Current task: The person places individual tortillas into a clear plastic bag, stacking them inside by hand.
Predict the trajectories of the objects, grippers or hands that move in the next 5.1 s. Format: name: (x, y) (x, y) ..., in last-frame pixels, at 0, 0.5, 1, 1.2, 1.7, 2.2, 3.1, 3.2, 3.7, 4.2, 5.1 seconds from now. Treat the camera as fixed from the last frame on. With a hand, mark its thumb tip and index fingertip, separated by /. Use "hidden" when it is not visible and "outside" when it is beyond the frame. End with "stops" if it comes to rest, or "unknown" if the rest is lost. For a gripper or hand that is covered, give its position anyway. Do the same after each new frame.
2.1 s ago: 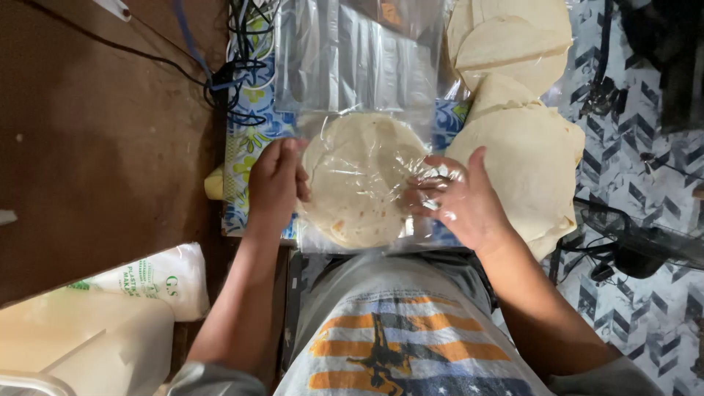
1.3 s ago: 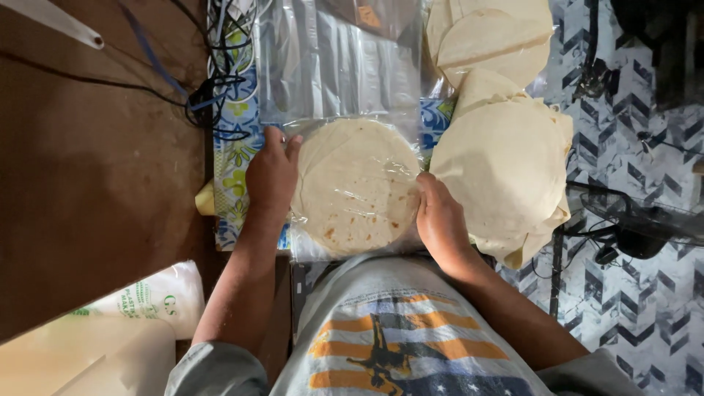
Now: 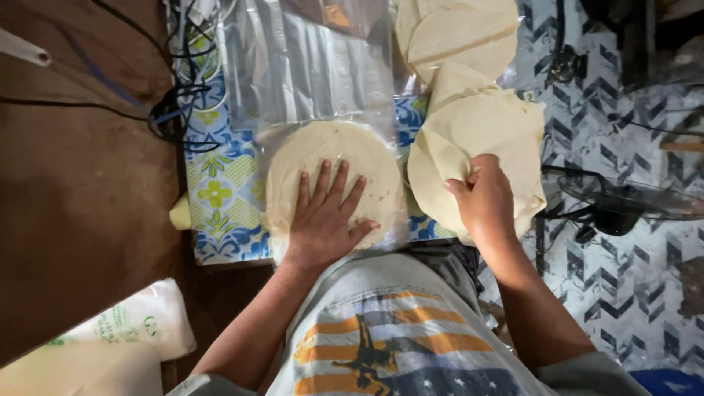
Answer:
round pale tortilla: (477, 156) (535, 156) (512, 182) (349, 180) (328, 186) stops
clear plastic sheet: hidden hidden hidden hidden hidden hidden (346, 74) (351, 89) (399, 137) (468, 104) (331, 185)
clear plastic sheet: hidden hidden hidden hidden hidden hidden hidden hidden (382, 127) (179, 291) (268, 227)
left hand: (378, 228)/(364, 181) (375, 222)/(362, 179) (314, 197)/(320, 181) (252, 188)/(295, 184) (290, 204)/(279, 188) (294, 224)/(277, 204) (339, 166)/(257, 105) (318, 156)/(268, 98) (383, 161)/(378, 137) (167, 238)/(222, 254) (284, 182)/(288, 184)
right hand: (446, 187)/(473, 169) (599, 157)/(607, 151) (575, 163)/(591, 119) (435, 166)/(446, 133) (390, 179)/(388, 161) (355, 108)/(361, 97) (436, 5)/(440, 16) (453, 19)/(451, 35) (436, 91)/(434, 113) (531, 67)/(525, 71) (386, 154)/(396, 130)

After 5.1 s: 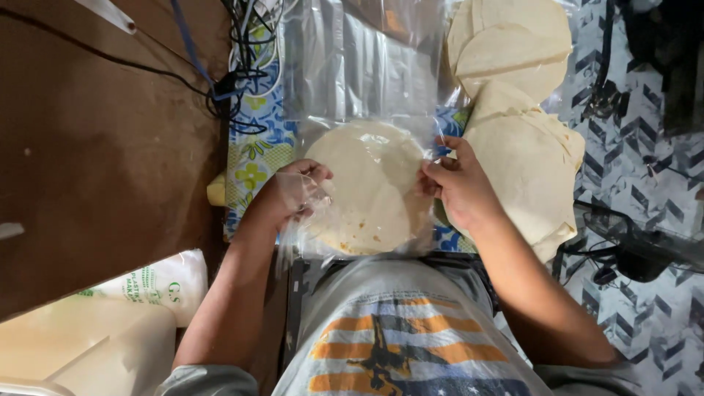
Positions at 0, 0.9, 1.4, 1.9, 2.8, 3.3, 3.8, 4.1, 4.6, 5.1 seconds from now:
clear plastic sheet: (299, 215) (298, 275) (275, 278) (335, 274) hidden hidden (418, 279) (428, 271) (432, 266) (430, 261)
round pale tortilla: (515, 178) (515, 178) (515, 178) (515, 178) (515, 178) (516, 181) (521, 180) (526, 177) (527, 174) (543, 178)
left hand: (323, 174)/(325, 177) (315, 226)/(304, 230) (306, 229)/(292, 228) (355, 242)/(348, 229) (427, 254)/(438, 230) (426, 244)/(426, 237) (454, 239)/(459, 223) (475, 241)/(468, 217) (474, 235)/(463, 217) (472, 228)/(458, 204)
right hand: (427, 164)/(440, 142) (433, 187)/(434, 184) (447, 221)/(462, 218) (448, 224)/(462, 221) (449, 221)/(459, 218) (459, 220)/(469, 217) (500, 202)/(501, 199) (482, 212)/(489, 197) (520, 196)/(512, 192) (595, 176)/(593, 173)

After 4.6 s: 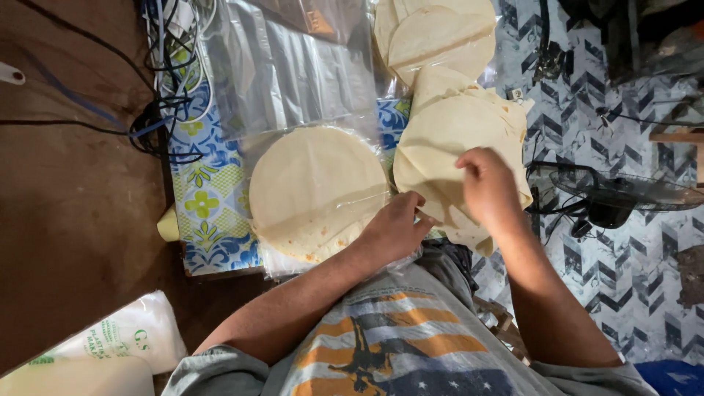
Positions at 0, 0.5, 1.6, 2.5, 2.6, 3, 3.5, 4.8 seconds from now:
clear plastic sheet: (398, 259) (395, 254) (297, 285) (303, 204) (303, 203) (311, 201) stops
round pale tortilla: (460, 152) (479, 151) (318, 197) stops
left hand: (430, 219)/(419, 203) (427, 213)/(411, 191) (274, 230)/(267, 217) (249, 216)/(266, 188) (277, 224)/(254, 189) (229, 182)/(246, 185) (260, 217)/(235, 194) (342, 216)/(324, 179)
right hand: (466, 171)/(458, 169) (529, 138)/(527, 135) (370, 190)/(376, 174) (344, 211)/(345, 187) (347, 209)/(347, 185) (360, 195)/(364, 186) (373, 201)/(386, 178) (489, 154)/(486, 155)

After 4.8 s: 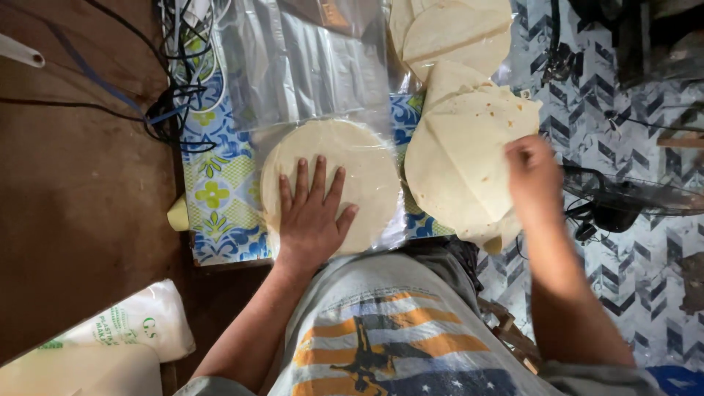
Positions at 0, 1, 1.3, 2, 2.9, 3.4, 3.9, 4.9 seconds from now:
round pale tortilla: (471, 160) (328, 197) (320, 193) (329, 191) stops
clear plastic sheet: hidden hidden hidden (298, 57) (367, 159) (333, 188) (328, 195) (327, 193)
left hand: (356, 208)/(340, 169) (235, 193)/(278, 179) (277, 205)/(273, 188) (290, 212)/(253, 185) (319, 192)/(299, 132) (264, 174)/(290, 178) (256, 204)/(250, 196) (270, 223)/(273, 213)
right hand: (508, 153)/(504, 154) (403, 173)/(409, 152) (374, 184)/(383, 161) (344, 85)/(347, 83) (437, 74)/(428, 82) (377, 153)/(379, 133) (382, 178)/(390, 165) (340, 209)/(335, 191)

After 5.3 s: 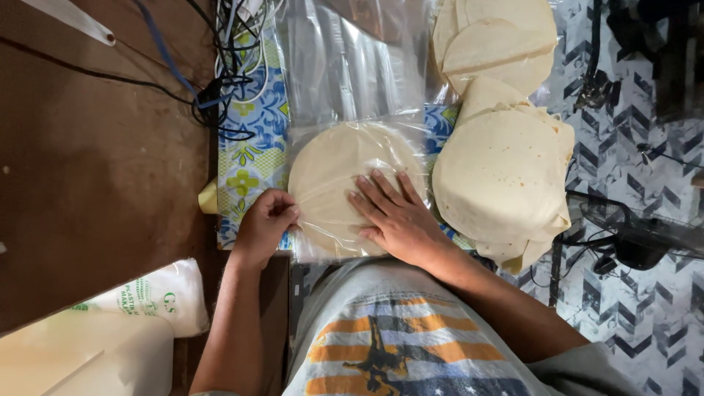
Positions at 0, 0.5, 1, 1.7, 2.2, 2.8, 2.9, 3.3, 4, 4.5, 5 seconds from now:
clear plastic sheet: hidden (533, 212) hidden hidden hidden (586, 235) (641, 230) (556, 255) (440, 239) (407, 203) (362, 190)
round pale tortilla: (498, 176) (498, 176) (498, 176) (505, 179) (508, 177) (556, 178) (609, 171) (529, 196) (356, 191) stops
left hand: (295, 208)/(293, 204) (299, 220)/(302, 203) (304, 222)/(300, 204) (372, 189)/(357, 153) (373, 191)/(354, 156) (368, 191)/(353, 156) (360, 189)/(351, 159) (314, 187)/(325, 178) (311, 206)/(305, 184) (361, 222)/(353, 171) (331, 190)/(333, 188)
right hand: (356, 234)/(349, 194) (547, 167)/(545, 169) (438, 221)/(454, 219) (440, 230)/(452, 219) (475, 203)/(475, 204) (637, 169)/(632, 164) (702, 161)/(698, 158) (590, 178)/(593, 148) (419, 174)/(417, 166) (446, 165)/(449, 157) (443, 153)/(430, 171)

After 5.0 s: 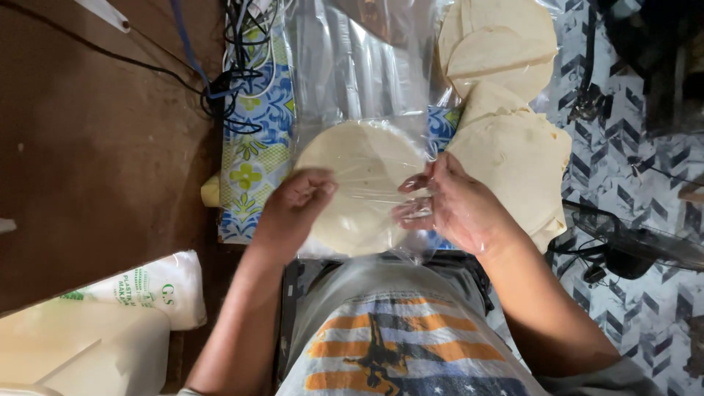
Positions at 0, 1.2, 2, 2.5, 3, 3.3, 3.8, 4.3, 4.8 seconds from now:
round pale tortilla: (506, 176) (506, 176) (506, 176) (506, 176) (506, 176) (506, 176) (513, 177) (510, 178) (637, 166)
left hand: (332, 188)/(335, 186) (338, 130)/(316, 115) (310, 247)/(322, 242) (307, 257)/(295, 260) (331, 243)/(335, 235) (340, 234)/(327, 237) (388, 207)/(375, 166) (390, 210)/(375, 167) (372, 199)/(373, 163)
right hand: (445, 155)/(431, 173) (417, 207)/(411, 201) (414, 210)/(408, 204) (415, 209)/(407, 202) (410, 215)/(408, 201) (448, 219)/(455, 212) (453, 219)/(458, 218) (461, 210)/(483, 185) (620, 170)/(642, 169)

